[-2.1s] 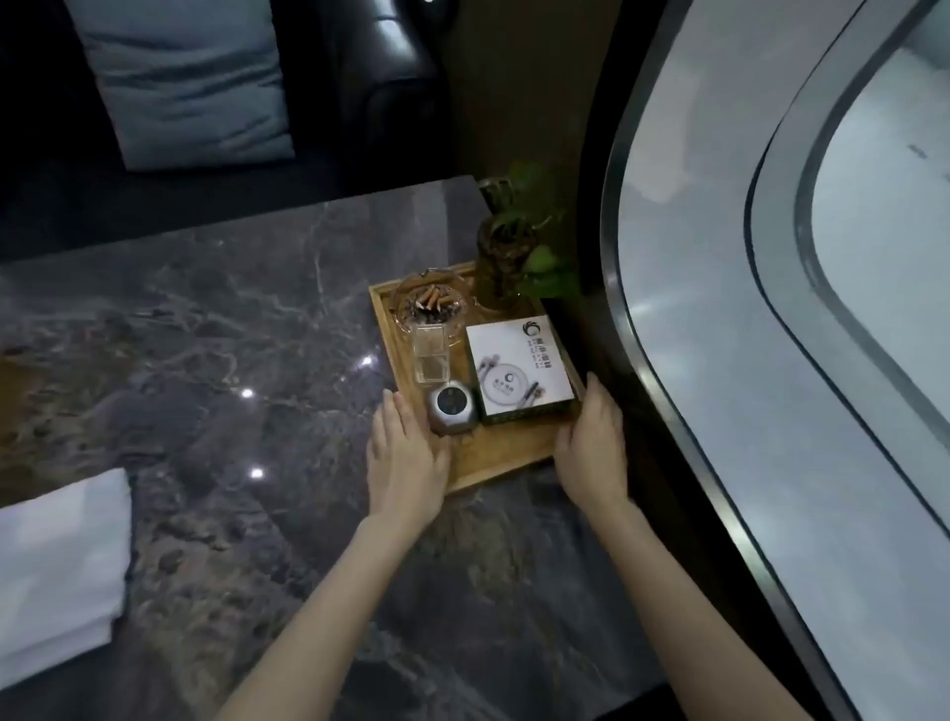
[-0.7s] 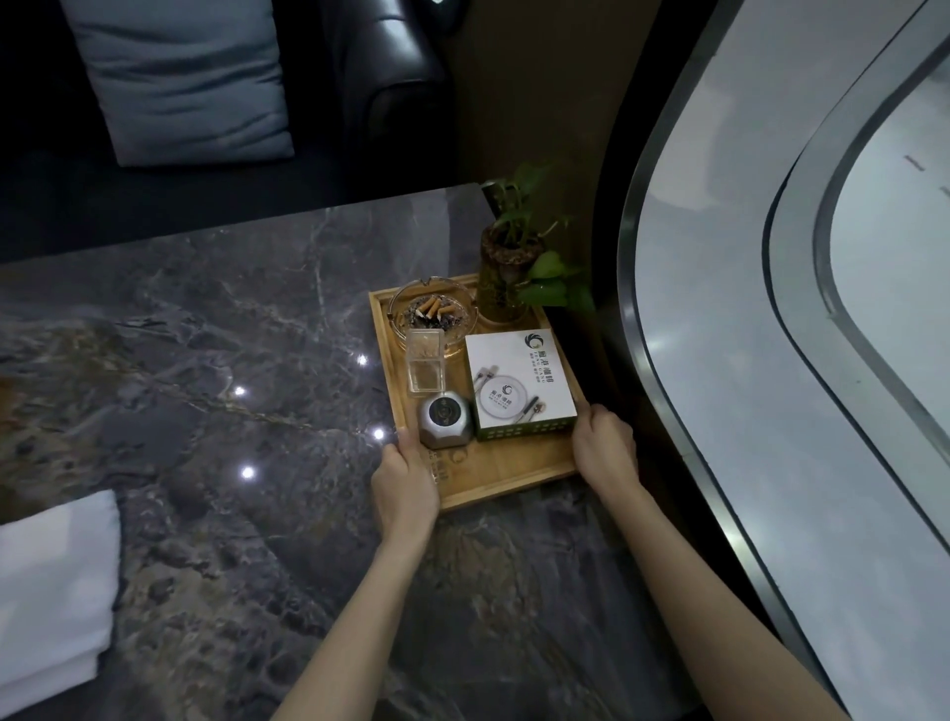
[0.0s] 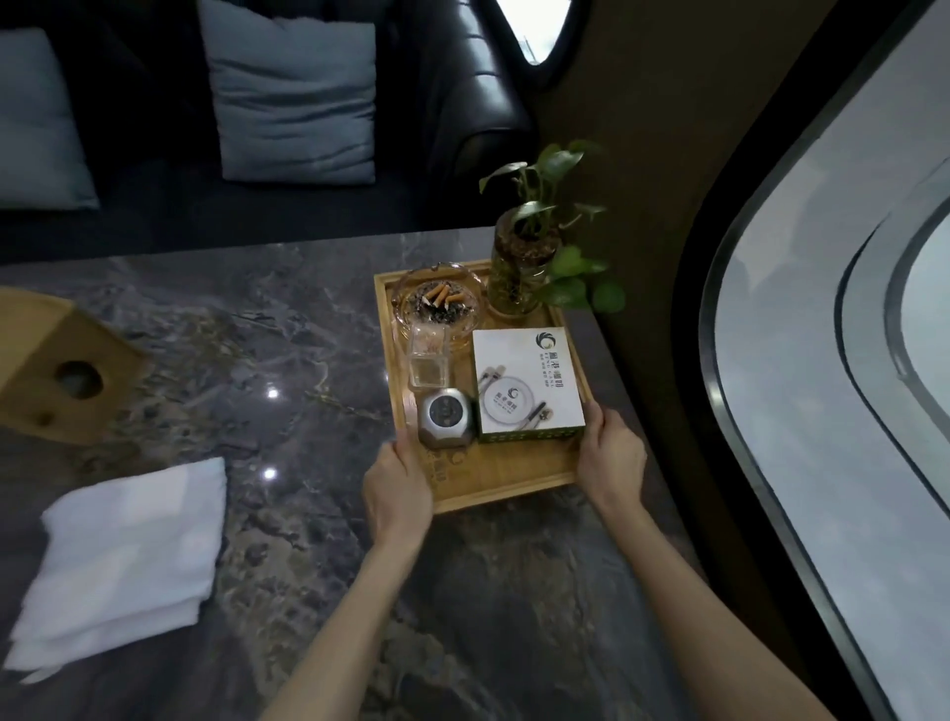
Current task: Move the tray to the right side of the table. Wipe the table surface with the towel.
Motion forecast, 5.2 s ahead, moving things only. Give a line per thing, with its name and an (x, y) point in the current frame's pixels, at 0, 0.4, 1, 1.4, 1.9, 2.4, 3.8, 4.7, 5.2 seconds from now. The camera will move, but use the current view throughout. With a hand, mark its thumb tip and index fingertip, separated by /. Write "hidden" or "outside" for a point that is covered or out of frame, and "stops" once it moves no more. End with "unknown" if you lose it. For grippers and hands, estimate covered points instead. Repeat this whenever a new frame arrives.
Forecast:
wooden tray with plant, ashtray and small items: (482, 381) (386, 405) (329, 465) stops
white towel: (126, 562) (126, 562) (126, 562) (126, 562) (126, 562) (126, 562) (141, 554) (424, 484) (565, 453)
left hand: (397, 422)/(419, 451) (267, 456)/(292, 476) (218, 517)/(247, 544) (232, 534)/(240, 561) (228, 541)/(231, 555) (204, 525)/(199, 568) (71, 581)/(86, 580) (374, 481)/(387, 456) (514, 449)/(524, 461)
right hand: (597, 403)/(588, 424) (498, 430)/(491, 451) (438, 481)/(433, 510) (426, 493)/(431, 518) (421, 496)/(442, 512) (401, 457)/(412, 493) (123, 520)/(130, 491) (504, 468)/(419, 458) (622, 419)/(570, 412)

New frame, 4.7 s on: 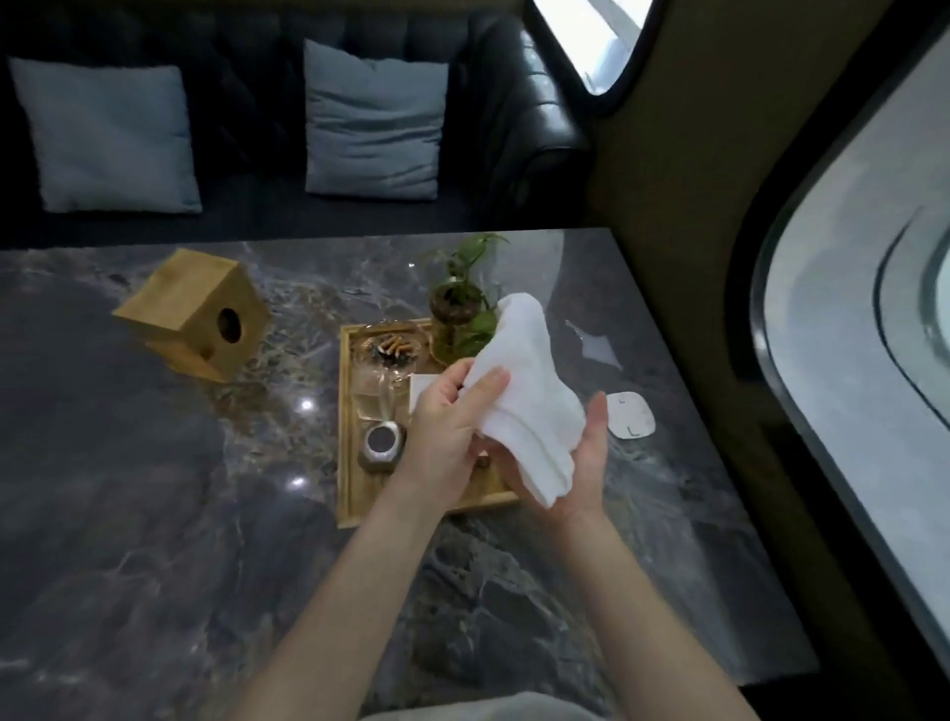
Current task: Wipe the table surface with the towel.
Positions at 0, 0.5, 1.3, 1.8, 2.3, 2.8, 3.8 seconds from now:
white towel: (525, 398) (637, 394) (620, 309) (594, 320) (627, 326) (592, 299) (606, 319)
left hand: (509, 366)/(513, 356) (589, 391)/(595, 405) (567, 367)/(535, 351) (564, 374)/(534, 349) (565, 373)/(537, 349) (562, 369)/(531, 360) (561, 374)/(523, 352)
right hand: (593, 386)/(519, 382) (686, 363)/(641, 356) (576, 281)/(569, 314) (538, 327)/(568, 291) (592, 338)/(595, 305) (550, 302)/(563, 274) (579, 328)/(574, 310)

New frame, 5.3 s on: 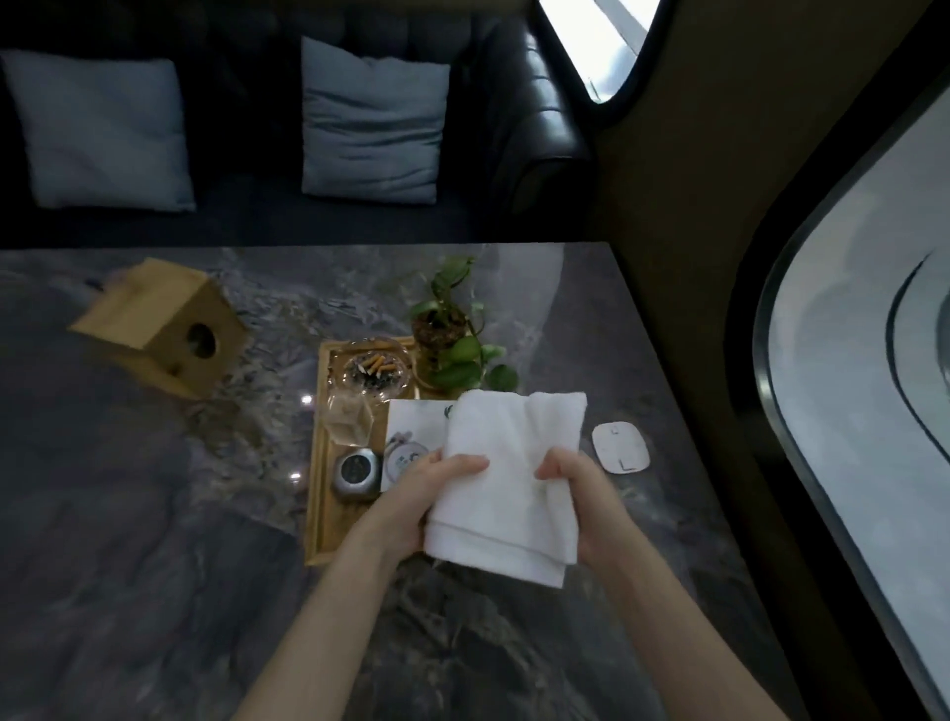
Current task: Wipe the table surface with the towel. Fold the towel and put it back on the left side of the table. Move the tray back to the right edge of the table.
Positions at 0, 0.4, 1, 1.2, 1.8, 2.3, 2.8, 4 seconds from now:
white towel: (508, 482) (349, 492) (221, 499) (233, 508) (236, 509) (225, 509) stops
left hand: (494, 464)/(494, 456) (304, 496)/(311, 468) (130, 510)/(156, 470) (150, 512)/(149, 479) (179, 557)/(154, 524) (251, 517)/(258, 519) (314, 526)/(310, 527) (302, 470)/(315, 496)
right hand: (531, 476)/(505, 438) (371, 479)/(355, 467) (248, 462)/(239, 427) (260, 478)/(266, 454) (248, 530)/(278, 480) (278, 473)/(300, 494) (506, 505)/(501, 507) (497, 454)/(487, 477)

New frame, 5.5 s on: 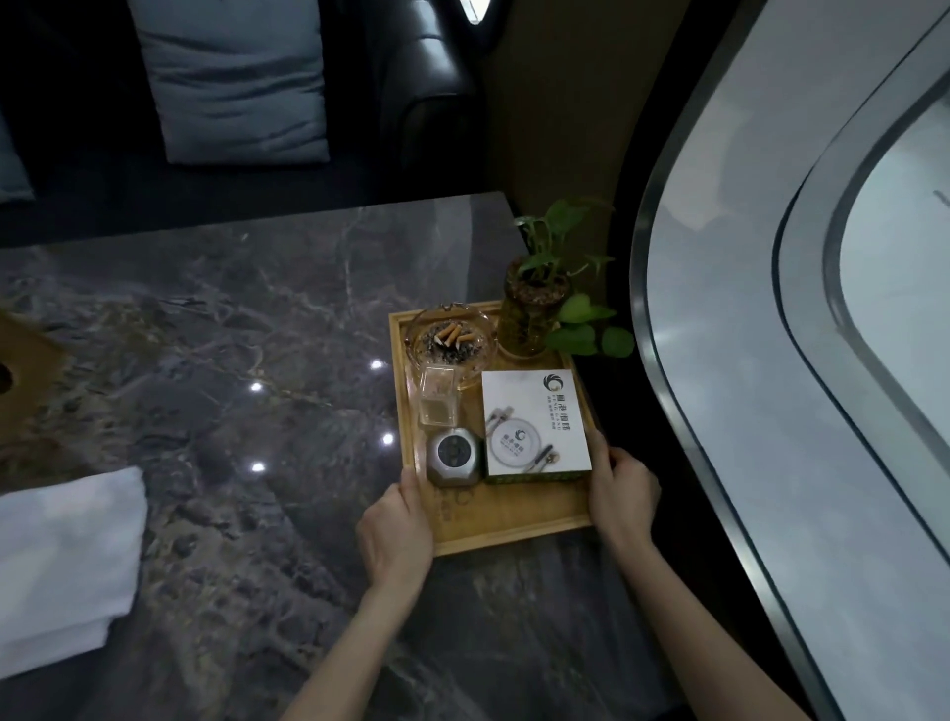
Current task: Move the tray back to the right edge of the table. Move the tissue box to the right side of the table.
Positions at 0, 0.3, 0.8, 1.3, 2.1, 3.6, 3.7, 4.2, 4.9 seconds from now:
wooden tray with plant, ashtray and small items: (494, 421) (498, 431) (502, 430) (503, 432) (505, 418) (503, 358) stops
left hand: (402, 465)/(425, 503) (410, 473)/(426, 505) (431, 474)/(426, 503) (437, 483)/(426, 504) (475, 526)/(426, 485) (488, 460)/(441, 407) (486, 460)/(443, 408) (385, 463)/(390, 471) outside
right hand: (600, 429)/(590, 461) (605, 438)/(595, 464) (601, 451)/(613, 474) (610, 490)/(615, 472) (559, 533)/(607, 492) (559, 451)/(599, 415) (560, 450)/(598, 415) (473, 471)/(527, 448) outside/(33, 316)

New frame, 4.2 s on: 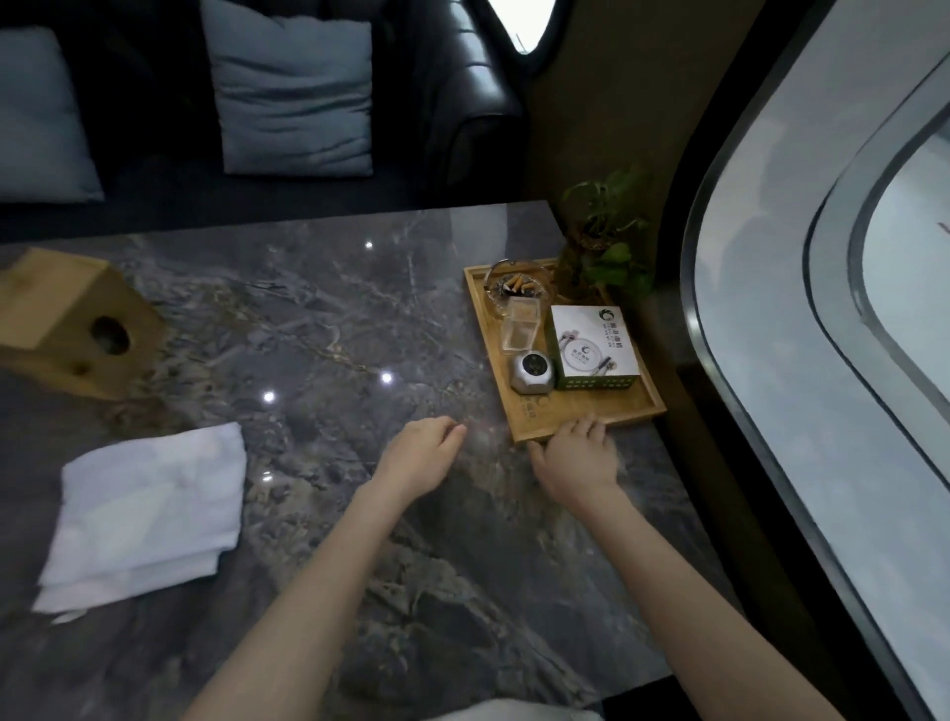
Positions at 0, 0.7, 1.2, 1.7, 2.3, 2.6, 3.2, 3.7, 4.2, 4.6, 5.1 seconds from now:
wooden tissue box: (74, 323) (74, 323) (116, 345) (116, 338) (186, 269) (322, 305) (549, 450) (600, 525) (594, 537) (586, 536) (594, 544)
left hand: (462, 423)/(462, 434) (76, 305)/(63, 292) (8, 327)/outside outside (10, 232)/(13, 234) (208, 305)/(199, 286) (534, 454)/(514, 447) (571, 516)/(574, 530) (540, 538)/(562, 554) (535, 538)/(557, 564) (554, 533)/(544, 523)
right hand: (535, 438)/(580, 421) (149, 262)/(179, 280) (35, 294)/(104, 279) (28, 274)/(93, 277) (80, 200)/(167, 202) (281, 272)/(341, 241) (592, 449)/(618, 417) (621, 487)/(672, 469) (566, 489)/(629, 478) (546, 491)/(617, 477) (647, 580)/(671, 533)

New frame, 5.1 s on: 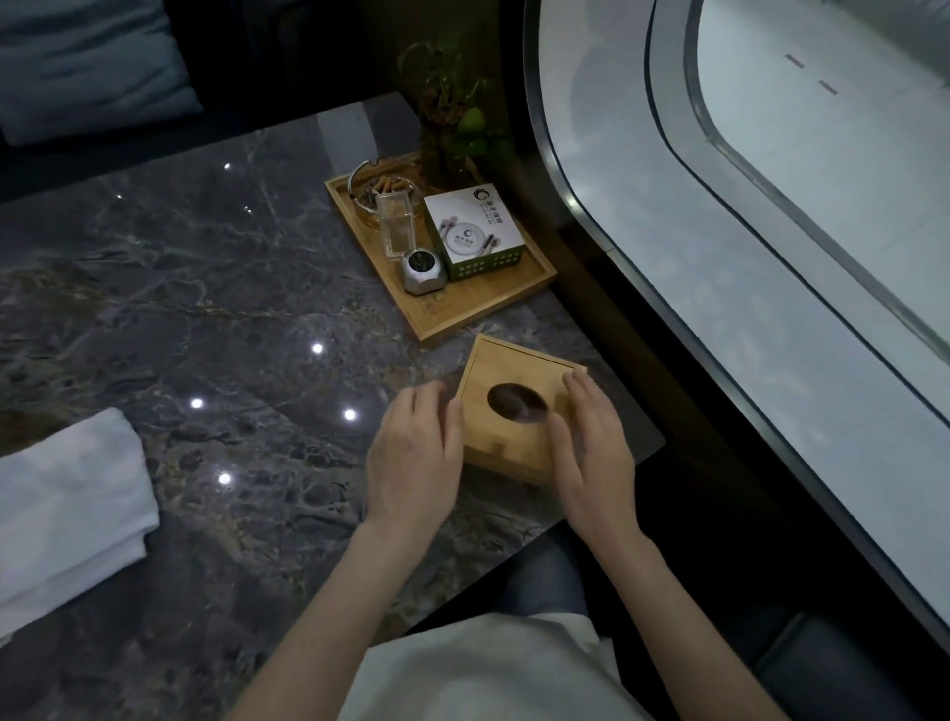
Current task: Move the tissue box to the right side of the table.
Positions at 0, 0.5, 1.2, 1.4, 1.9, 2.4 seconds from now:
wooden tissue box: (518, 410) (519, 408) (529, 378) (536, 365) (547, 339) (552, 318)
left hand: (457, 397)/(452, 395) (510, 457)/(481, 404) (521, 417)/(494, 372) (525, 397)/(498, 352) (536, 362)/(516, 311) (534, 332)/(527, 285)
right hand: (552, 412)/(568, 369) (536, 468)/(563, 420) (545, 435)/(572, 396) (551, 418)/(569, 383) (543, 402)/(565, 364) (538, 381)/(562, 347)

